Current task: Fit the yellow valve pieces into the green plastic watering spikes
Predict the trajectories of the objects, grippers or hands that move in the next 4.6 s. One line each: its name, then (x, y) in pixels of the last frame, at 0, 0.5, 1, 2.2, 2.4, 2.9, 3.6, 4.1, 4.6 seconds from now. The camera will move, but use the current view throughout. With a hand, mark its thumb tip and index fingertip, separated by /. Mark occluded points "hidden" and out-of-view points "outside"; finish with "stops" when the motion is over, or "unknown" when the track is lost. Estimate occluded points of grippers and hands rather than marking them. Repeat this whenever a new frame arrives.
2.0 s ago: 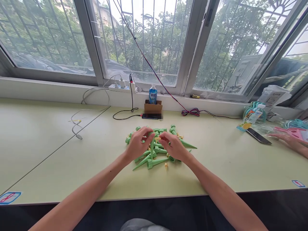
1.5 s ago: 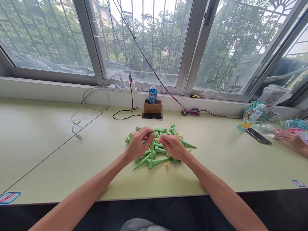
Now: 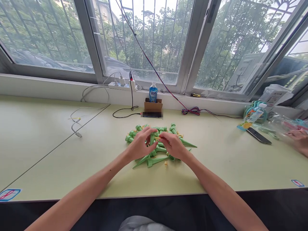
green plastic watering spike: (152, 140) (152, 139) (152, 138) (153, 139) (152, 137) (154, 135) (156, 131) (162, 133) (185, 124)
left hand: (156, 142)/(159, 134) (156, 143)/(159, 134) (155, 140)/(159, 133) (156, 142)/(161, 134) (155, 141)/(160, 133) (158, 138)/(161, 129) (158, 136)/(156, 139) (160, 141)/(159, 142) (157, 137)/(157, 139)
right hand: (161, 139)/(162, 143) (161, 139)/(164, 144) (160, 137)/(163, 143) (159, 138)/(162, 147) (159, 137)/(161, 144) (161, 136)/(162, 142) (162, 133)/(163, 134) (160, 138)/(160, 139) (186, 120)/(185, 125)

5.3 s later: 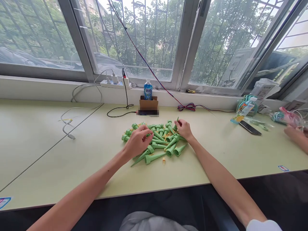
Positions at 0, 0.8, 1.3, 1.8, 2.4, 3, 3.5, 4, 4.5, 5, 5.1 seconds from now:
green plastic watering spike: (170, 127) (170, 127) (170, 127) (170, 126) (167, 123) (147, 129) stops
left hand: (153, 135)/(153, 137) (153, 136)/(153, 139) (153, 136)/(153, 140) (153, 137)/(153, 140) (153, 134)/(154, 133) (153, 131)/(149, 130) (153, 130)/(149, 132) (153, 131)/(148, 134) stops
right hand: (175, 121)/(178, 127) (174, 121)/(175, 126) (171, 129)/(173, 130) (172, 130)/(173, 131) (169, 126)/(170, 128) (157, 134)/(157, 136) (165, 128)/(164, 130) (165, 133)/(165, 134) (164, 136)/(164, 135) stops

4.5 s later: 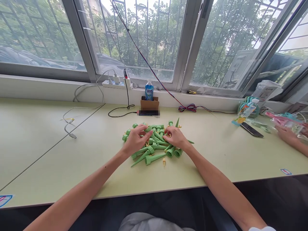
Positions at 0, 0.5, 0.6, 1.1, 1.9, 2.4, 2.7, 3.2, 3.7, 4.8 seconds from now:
green plastic watering spike: (147, 130) (147, 130) (147, 130) (148, 131) (152, 136) (152, 139) (152, 139) (153, 140) stops
right hand: (164, 136)/(165, 135) (164, 137)/(163, 135) (164, 137)/(163, 135) (164, 137)/(163, 135) (159, 132)/(158, 130) (158, 133)/(158, 130) (158, 134)/(158, 131) (157, 134)/(157, 132) stops

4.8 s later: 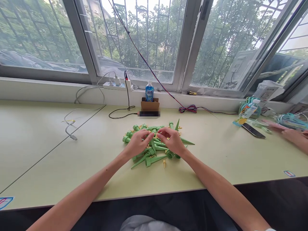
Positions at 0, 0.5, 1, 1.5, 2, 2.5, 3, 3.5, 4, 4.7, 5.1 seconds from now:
green plastic watering spike: (153, 143) (153, 143) (153, 144) (152, 144) (152, 143) (157, 129) (153, 134) (154, 132) (153, 130) (154, 133) (155, 134)
small yellow valve piece: (155, 135) (156, 135) (156, 136) (156, 136) (156, 137) (162, 130) (158, 133) stops
left hand: (154, 134)/(151, 142) (155, 135)/(151, 143) (155, 134)/(152, 141) (155, 134)/(152, 140) (155, 135)/(152, 140) (153, 131)/(151, 132) (151, 127)/(149, 144) (156, 132)/(150, 141) (157, 137)/(153, 139) (153, 129)/(154, 143) (155, 131)/(152, 143)
right hand: (157, 135)/(158, 135) (158, 135)/(158, 134) (156, 137)/(156, 135) (156, 136)/(158, 141) (157, 136)/(161, 143) (163, 129)/(164, 135) (160, 133)/(160, 136) (160, 132)/(160, 137) (160, 132)/(161, 138) (161, 131)/(159, 134) (161, 131)/(158, 133)

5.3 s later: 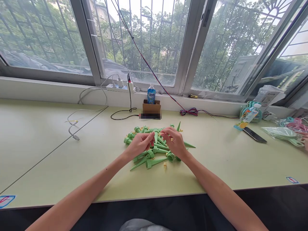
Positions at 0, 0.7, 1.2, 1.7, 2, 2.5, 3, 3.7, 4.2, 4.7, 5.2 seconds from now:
left hand: (157, 133)/(152, 146) (158, 136)/(153, 146) (159, 139)/(153, 143) (158, 140)/(153, 140) (158, 140)/(154, 137) (157, 135)/(155, 143) (155, 132)/(153, 143) (157, 140)/(157, 134) (156, 135)/(153, 138) (156, 132)/(155, 146) (159, 137)/(154, 144)

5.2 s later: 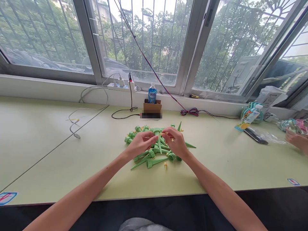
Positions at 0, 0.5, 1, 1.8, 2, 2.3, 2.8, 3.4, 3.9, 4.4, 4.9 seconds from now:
green plastic watering spike: (159, 141) (157, 135) (157, 134) (156, 136) (156, 137) (156, 135) (155, 132) (155, 135) stops
left hand: (160, 137)/(154, 144) (159, 141)/(156, 137) (159, 139)/(156, 132) (157, 131)/(156, 143) (158, 132)/(155, 143) (159, 137)/(155, 141) (160, 140)/(156, 138) (158, 139)/(157, 138) (157, 137)/(155, 136) (157, 134)/(155, 144) (160, 141)/(155, 140)

